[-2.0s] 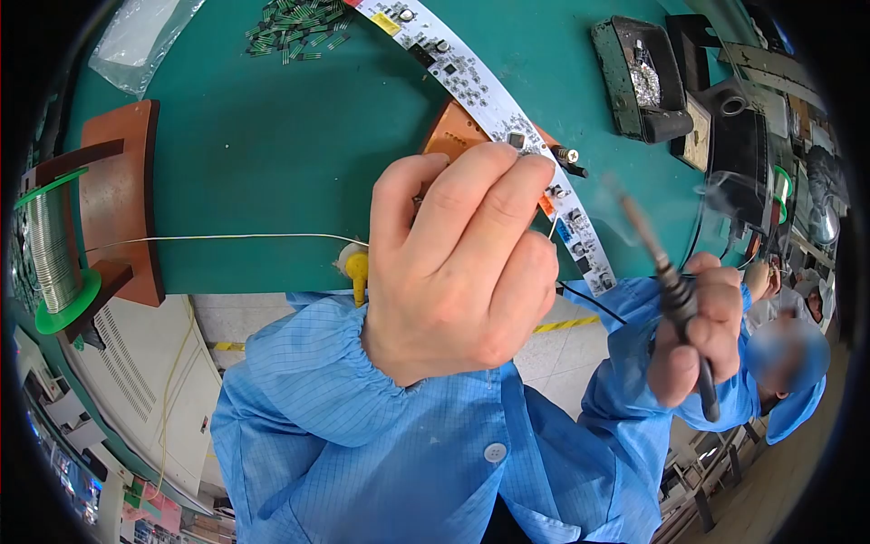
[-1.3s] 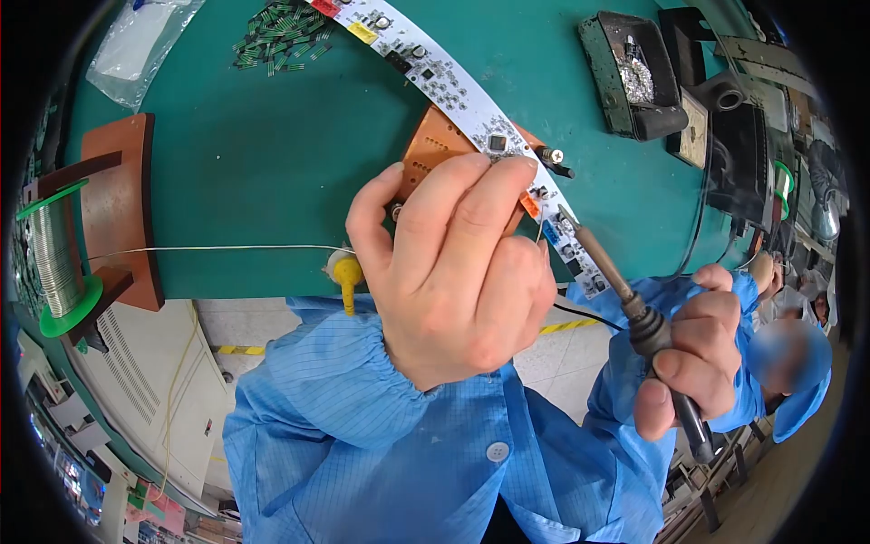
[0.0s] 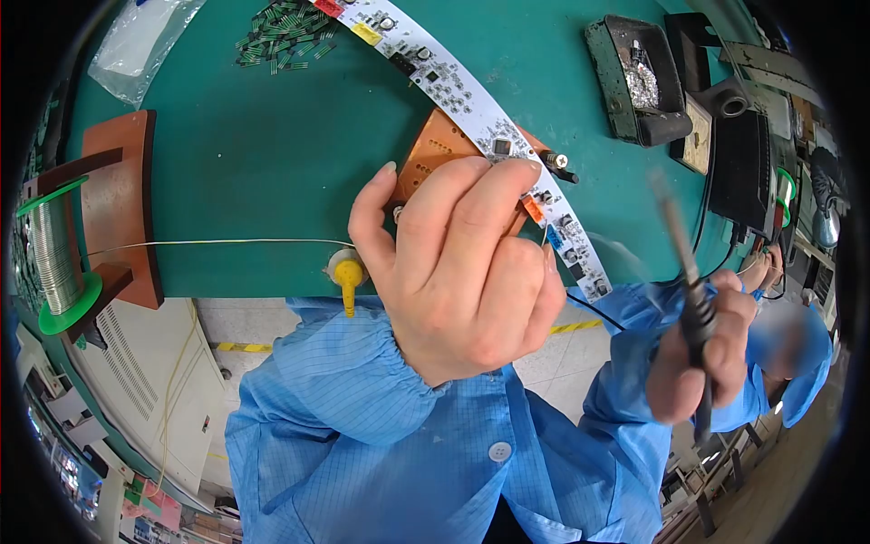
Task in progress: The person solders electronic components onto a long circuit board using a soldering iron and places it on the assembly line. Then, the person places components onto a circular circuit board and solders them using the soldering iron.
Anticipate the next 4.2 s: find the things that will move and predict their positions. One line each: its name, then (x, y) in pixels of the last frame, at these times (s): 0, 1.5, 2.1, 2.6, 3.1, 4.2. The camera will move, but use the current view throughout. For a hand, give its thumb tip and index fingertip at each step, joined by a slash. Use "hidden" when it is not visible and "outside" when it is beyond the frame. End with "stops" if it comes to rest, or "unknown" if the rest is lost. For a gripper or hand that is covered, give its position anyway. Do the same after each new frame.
soldering iron: (696, 310) (641, 307) (724, 286) (687, 326) (653, 310) (710, 237)
solder wire: (310, 241) (313, 237) (314, 235) (321, 226) (319, 219) (317, 230)
left hand: (534, 243)/(508, 268) (530, 240)/(514, 259) (536, 245)/(514, 263) (533, 245)/(521, 263) (531, 240)/(515, 261) (534, 295)/(516, 303)
right hand: (682, 372)/(705, 341) (643, 365)/(659, 331) (693, 358)/(732, 313) (698, 377)/(706, 341) (666, 371)/(677, 335) (682, 316)/(722, 254)

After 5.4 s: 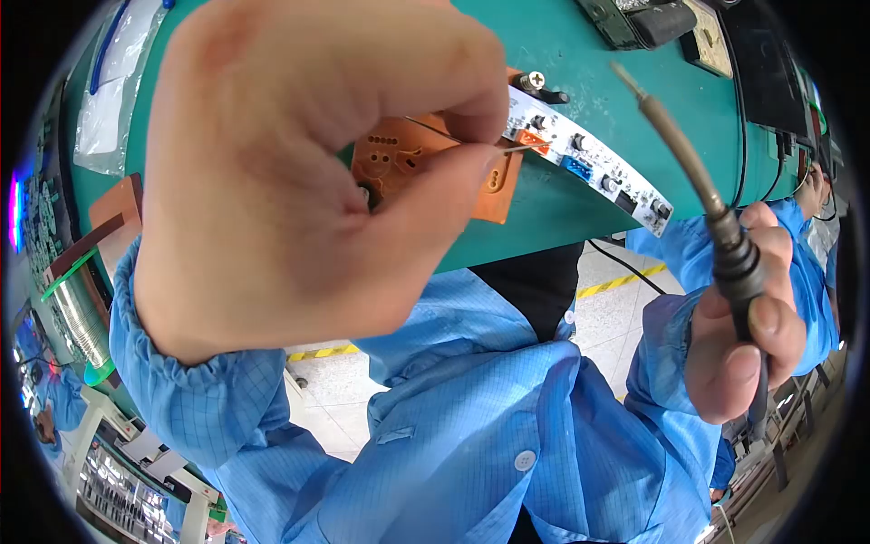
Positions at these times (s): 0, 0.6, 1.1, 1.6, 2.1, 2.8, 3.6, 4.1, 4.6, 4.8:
long white circuit board: (521, 114) (521, 114) (521, 114) (521, 114) (521, 114) (444, 99) hidden hidden hidden hidden
soldering iron: (737, 269) (688, 268) (685, 262) (693, 264) (735, 246) hidden hidden hidden hidden hidden
solder wire: (435, 129) (511, 141) (511, 139) (505, 143) (510, 172) (423, 354) (423, 354) (423, 354) hidden hidden
left hand: (436, 152)/(473, 151) (463, 144)/(499, 149) (468, 147)/(507, 150) (453, 144)/(479, 152) (418, 169)/(434, 172) (332, 107)/(433, 52) unknown
right hand: (735, 380)/(752, 313) (704, 366)/(712, 304) (703, 356)/(706, 295) (704, 361)/(711, 305) (740, 349)/(755, 268) unknown

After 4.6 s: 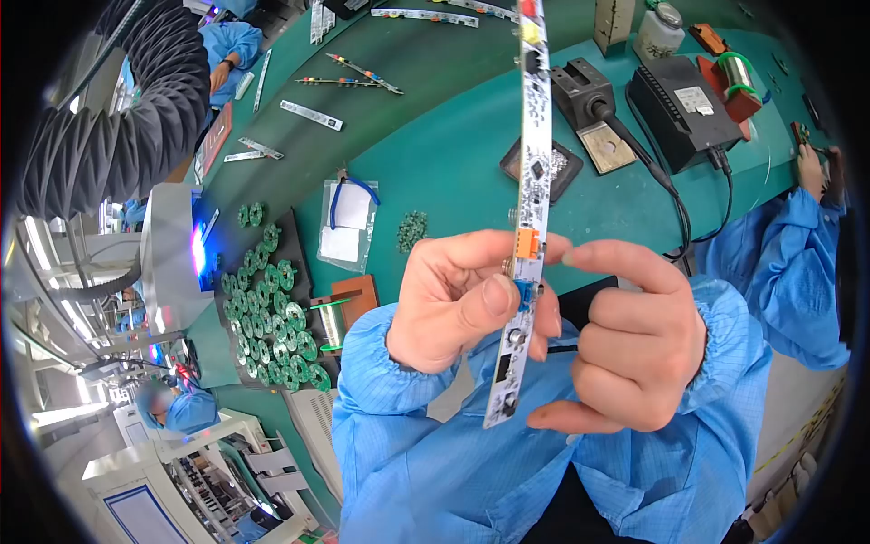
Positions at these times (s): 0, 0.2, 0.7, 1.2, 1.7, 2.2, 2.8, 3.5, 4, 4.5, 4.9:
long white circuit board: (537, 152) (564, 154) (583, 166) (559, 143) (571, 146) (562, 137) (562, 133) (567, 132) (565, 143) (566, 139) (587, 152)
left hand: (493, 290)/(550, 235) (520, 272)/(566, 246) (540, 263)/(583, 244) (518, 239)/(561, 218) (530, 239)/(565, 217) (541, 245)/(564, 217) (540, 251)/(572, 218) (547, 284)/(582, 227) (552, 285)/(574, 226) (523, 283)/(572, 237) (518, 269)/(577, 240)
right hand: (538, 408)/(618, 364) (537, 399)/(621, 356) (537, 370)/(608, 332) (584, 334)/(593, 289) (583, 240)/(582, 215) (586, 226)/(580, 217) (591, 224)/(586, 218) (585, 245)/(588, 219) (590, 248)/(585, 226) (591, 251)/(586, 230) (596, 271)/(593, 245)

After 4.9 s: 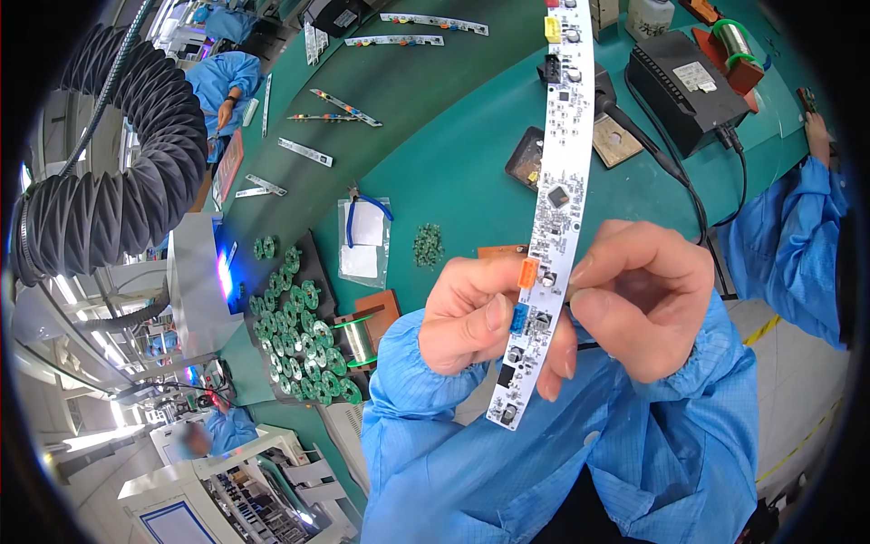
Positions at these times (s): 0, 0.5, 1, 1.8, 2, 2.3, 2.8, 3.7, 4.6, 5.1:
long white circuit board: (565, 170) (575, 173) (561, 166) (547, 170) (544, 170) (537, 169) (551, 169) (533, 181) (533, 183) (548, 179)
left hand: (495, 308)/(566, 264) (501, 309)/(575, 289) (508, 333)/(569, 271) (522, 330)/(555, 264) (511, 326)/(557, 267) (538, 328)/(554, 260) (512, 311)/(555, 262) (525, 332)/(573, 276) (522, 336)/(574, 274) (502, 323)/(561, 271)
right hand: (583, 298)/(577, 274) (593, 303)/(585, 282) (583, 297)/(576, 273) (588, 278)/(573, 268) (583, 275)/(570, 266) (574, 270)/(569, 268) (572, 274)/(568, 255) (585, 269)/(585, 269) (579, 285)/(577, 269) (558, 406)/(611, 392)

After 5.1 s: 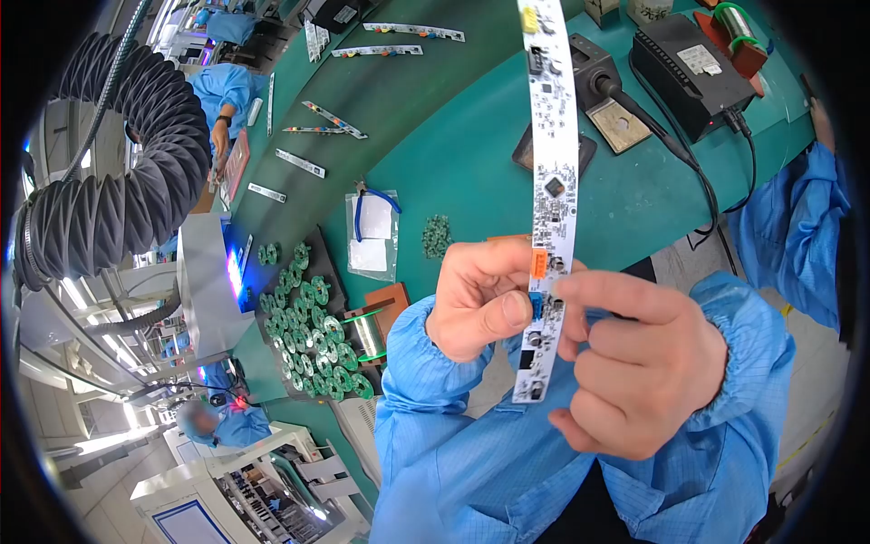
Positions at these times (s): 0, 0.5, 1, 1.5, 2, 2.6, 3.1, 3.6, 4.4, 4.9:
long white circuit board: (556, 160) (589, 183) (581, 176) (572, 173) (572, 174) (573, 179) (563, 173) (532, 178) (419, 187) (398, 251)
left hand: (513, 312)/(572, 257) (509, 299)/(572, 287) (507, 285)/(571, 273) (524, 277)/(570, 264) (519, 275)/(568, 262) (501, 283)/(567, 279) (502, 283)/(577, 284) (470, 280)/(558, 259) (505, 295)/(536, 230) (517, 295)/(506, 230)
right hand: (572, 398)/(626, 383) (613, 373)/(638, 355) (609, 378)/(640, 361) (626, 402)/(632, 376) (606, 375)/(625, 366) (600, 348)/(630, 328) (598, 351)/(622, 334) (581, 347)/(608, 329) (592, 338)/(598, 302) (594, 297)/(595, 281)

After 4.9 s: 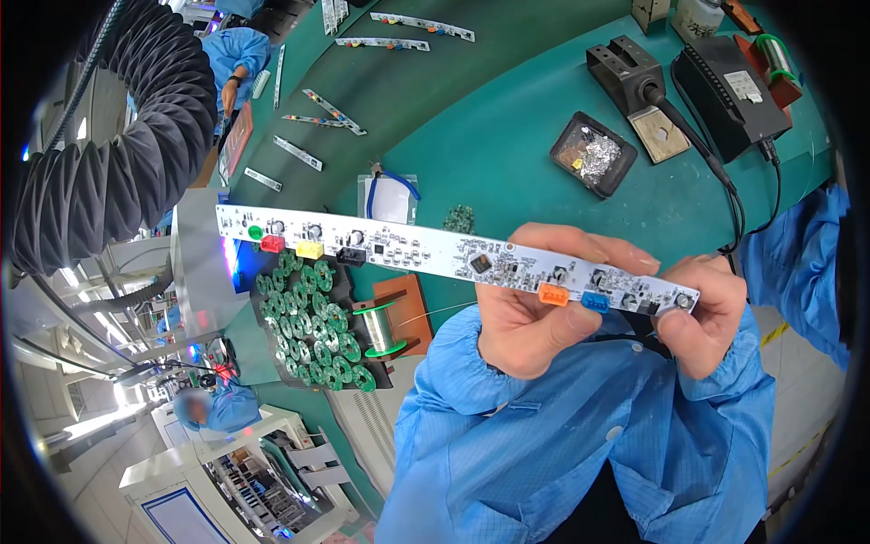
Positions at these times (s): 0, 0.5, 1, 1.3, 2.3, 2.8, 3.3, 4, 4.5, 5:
long white circuit board: (449, 253) (453, 255) (429, 283) (421, 288) (379, 250) (391, 272) (512, 139) (445, 252) (485, 276) (523, 256)
left hand: (592, 318)/(589, 245) (588, 302)/(578, 241) (574, 311)/(575, 253) (562, 300)/(565, 254) (549, 343)/(531, 251) (553, 352)/(543, 283) (585, 274)/(600, 237) (466, 319)/(457, 235) (507, 296)/(490, 258) (547, 324)/(551, 310)
right hand: (655, 321)/(652, 303) (655, 315)/(653, 288) (599, 404)/(657, 376) (602, 388)/(620, 378) (581, 425)/(620, 407) (631, 393)/(651, 381) (643, 302)/(611, 275) (620, 326)/(609, 304) (603, 290)/(593, 257) (609, 263)/(602, 226)

